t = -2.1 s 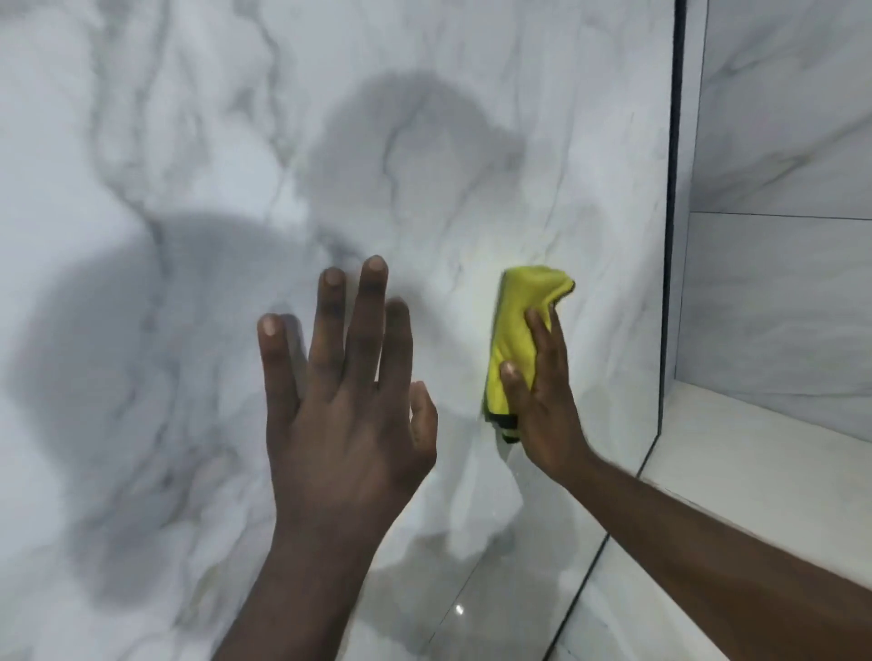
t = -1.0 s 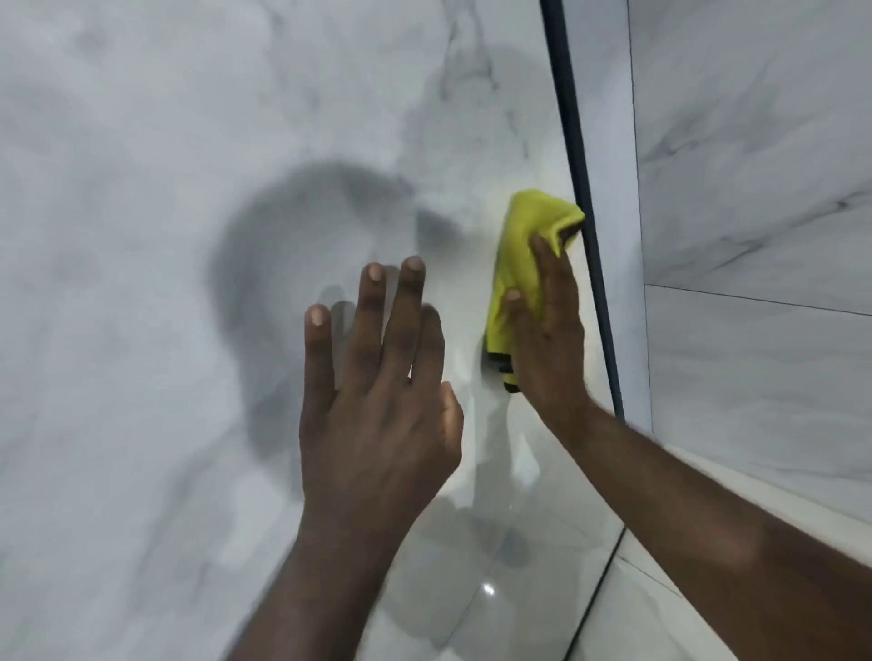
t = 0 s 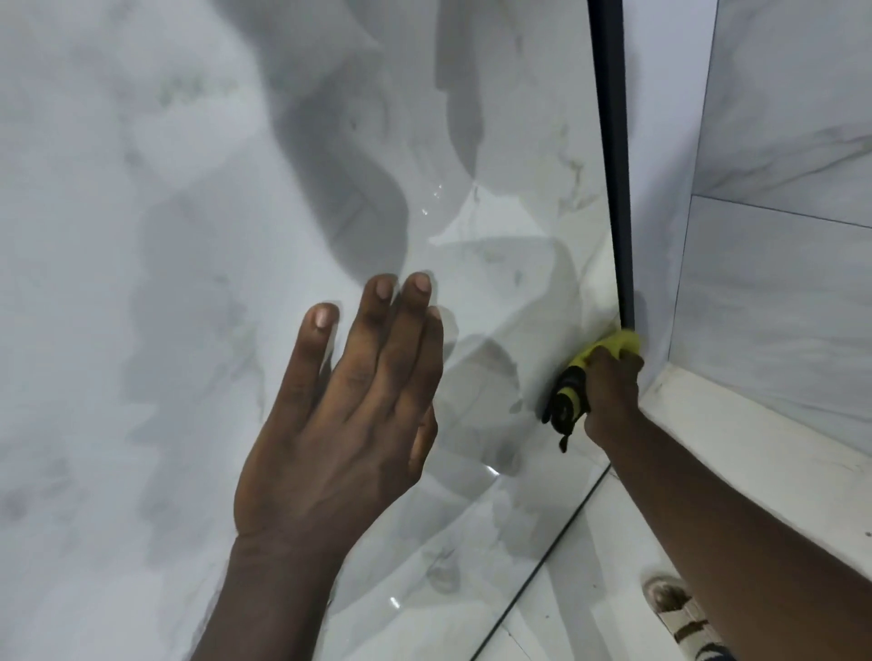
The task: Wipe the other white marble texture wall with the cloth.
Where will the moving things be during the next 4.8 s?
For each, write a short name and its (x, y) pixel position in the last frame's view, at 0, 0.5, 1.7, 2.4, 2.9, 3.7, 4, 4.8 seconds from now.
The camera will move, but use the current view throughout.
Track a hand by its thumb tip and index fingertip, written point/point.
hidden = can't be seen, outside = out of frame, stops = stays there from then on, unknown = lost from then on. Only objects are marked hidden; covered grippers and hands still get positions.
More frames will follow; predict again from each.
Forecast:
yellow cloth with black trim: (586, 379) (564, 377) (542, 375) (561, 413) (547, 382) (428, 400) (429, 457) (492, 456)
left hand: (410, 387)/(408, 304) (410, 382)/(405, 303) (411, 384)/(407, 305) (405, 386)/(404, 309) (403, 380)/(406, 306) (165, 620)/(130, 546) (261, 587)/(251, 516) (261, 563)/(240, 511)
right hand: (596, 356)/(625, 342) (574, 345)/(596, 335) (527, 344)/(556, 323) (568, 385)/(586, 379) (544, 376)/(567, 363) (424, 424)/(462, 372) (430, 466)/(452, 419) (481, 458)/(524, 416)

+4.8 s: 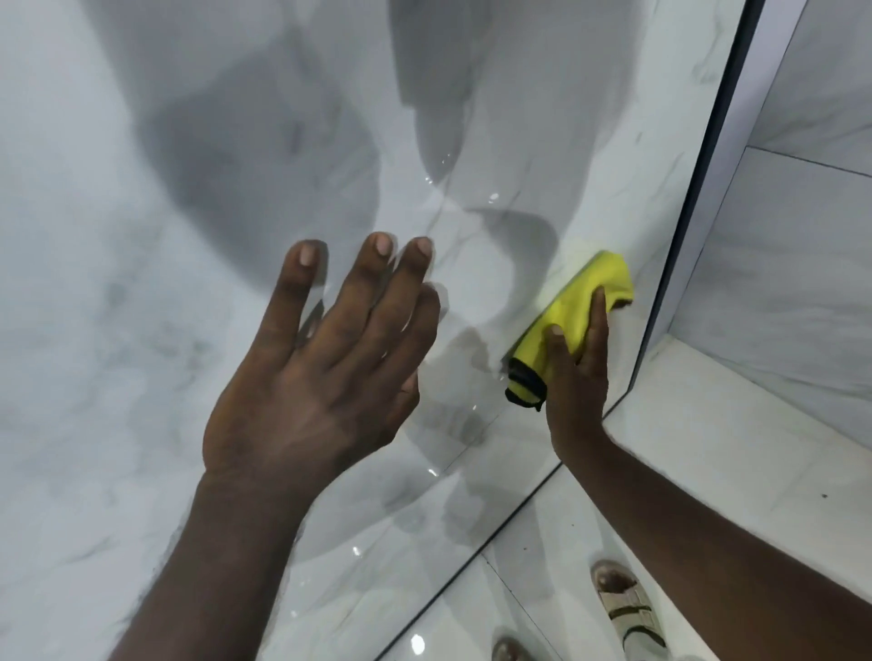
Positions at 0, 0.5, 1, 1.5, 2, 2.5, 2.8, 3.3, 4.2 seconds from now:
yellow cloth with black trim: (567, 324) (518, 323) (369, 434) (465, 469) (456, 464) (123, 579) (146, 613) (235, 586) (363, 552)
left hand: (395, 341)/(400, 274) (244, 450)/(226, 377) (178, 562)/(172, 497) (239, 521)/(226, 494) (242, 523)/(233, 495) outside outside outside outside
right hand: (557, 323)/(604, 288) (505, 292)/(545, 255) (353, 445)/(402, 395) (464, 460)/(498, 430) (446, 472)/(478, 435) (124, 617)/(102, 552) (107, 651)/(169, 550) (244, 615)/(246, 581) (357, 564)/(389, 527)

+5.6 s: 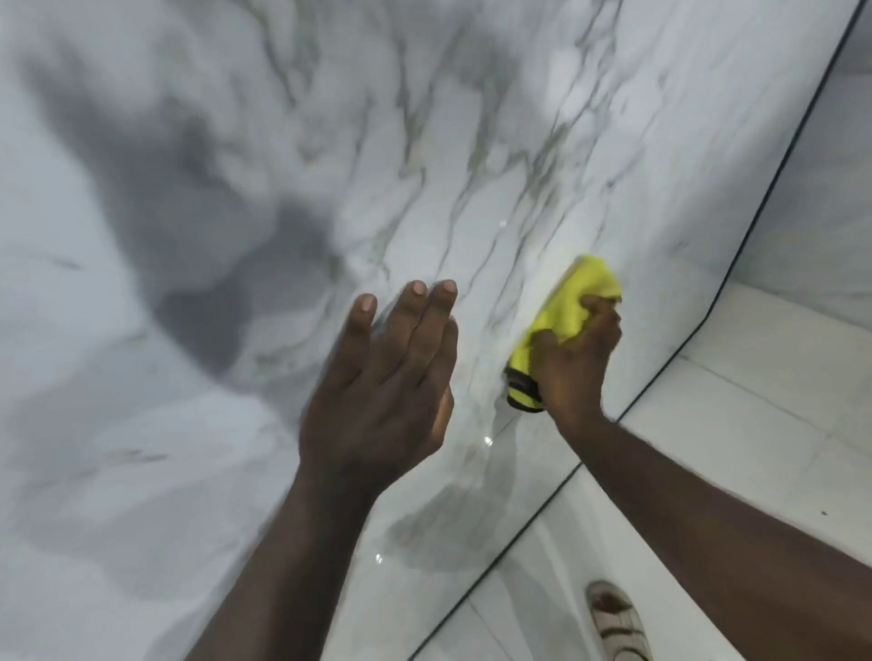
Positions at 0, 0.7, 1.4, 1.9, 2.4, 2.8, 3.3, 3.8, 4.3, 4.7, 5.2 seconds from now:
yellow cloth with black trim: (560, 327) (551, 371) (318, 440) (424, 456) (457, 475) (434, 503) (246, 534) (148, 636) (347, 603) (368, 577) (227, 633)
left hand: (427, 363)/(438, 314) (420, 356)/(428, 319) (152, 599)/(115, 535) (221, 551)/(208, 495) (243, 525)/(219, 480) (239, 547)/(230, 494) outside outside outside outside outside
right hand: (549, 336)/(580, 304) (545, 380)/(570, 358) (318, 497)/(303, 445) (419, 447)/(440, 419) (455, 472)/(477, 454) (426, 485)/(455, 474) (236, 527)/(256, 514) (160, 636)/(144, 631) (353, 568)/(372, 563) (369, 571)/(387, 565) (222, 631)/(238, 626)

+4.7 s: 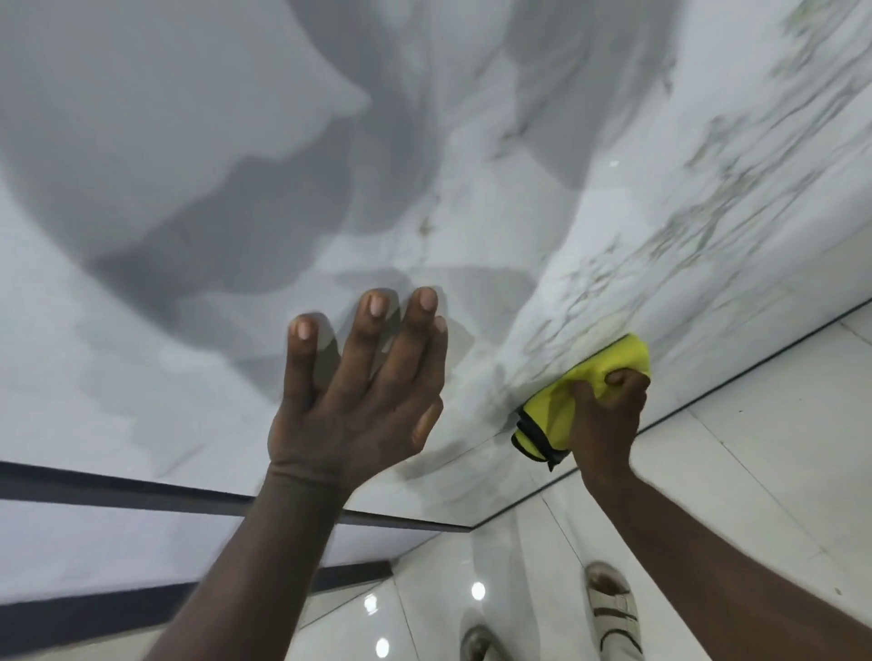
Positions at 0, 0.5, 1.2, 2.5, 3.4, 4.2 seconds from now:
yellow cloth with black trim: (579, 395) (523, 370) (340, 457) (425, 473) (468, 428) (426, 464)
left hand: (410, 356)/(416, 305) (337, 401)/(346, 343) (125, 504)/(51, 476) (261, 522)/(279, 475) (306, 503)/(301, 435) (334, 557)/(279, 490)
right hand: (580, 391)/(604, 388) (511, 370)/(544, 362) (326, 457)/(344, 444) (418, 475)/(447, 467) (464, 470)/(453, 438) (432, 498)/(417, 503)

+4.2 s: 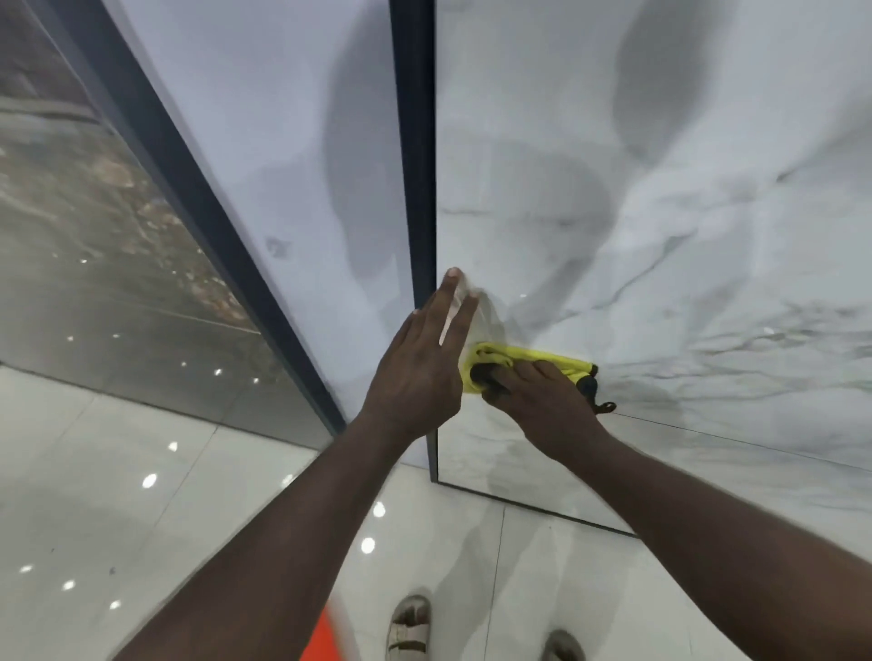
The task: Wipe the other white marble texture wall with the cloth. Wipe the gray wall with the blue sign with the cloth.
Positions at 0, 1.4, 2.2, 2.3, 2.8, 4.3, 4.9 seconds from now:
yellow cloth with black trim: (529, 372) outside (793, 379) (815, 409) (704, 446) outside hidden
left hand: (446, 366)/(466, 291) (672, 317)/(764, 247) (631, 352)/(702, 292) (629, 353)/(700, 293) (639, 369)/(691, 296) unknown
right hand: (516, 396)/(497, 393) (807, 370)/(840, 324) (758, 402)/(811, 372) (756, 419)/(834, 404) (697, 434)/(759, 449) unknown

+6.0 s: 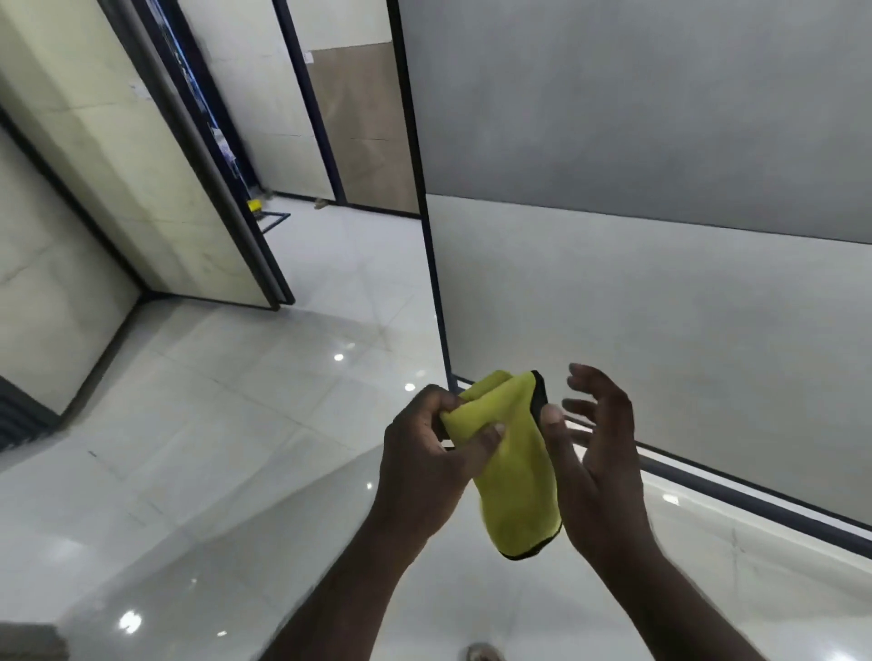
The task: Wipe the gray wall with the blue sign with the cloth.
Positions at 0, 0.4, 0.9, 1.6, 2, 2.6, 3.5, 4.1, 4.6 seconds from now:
yellow cloth with black trim: (510, 461) (430, 189) outside outside outside outside outside outside outside
left hand: (498, 412)/(462, 393) (420, 165)/(416, 155) outside outside outside outside outside outside outside
right hand: (532, 405)/(559, 359) (410, 231)/(409, 154) outside outside outside outside outside outside outside

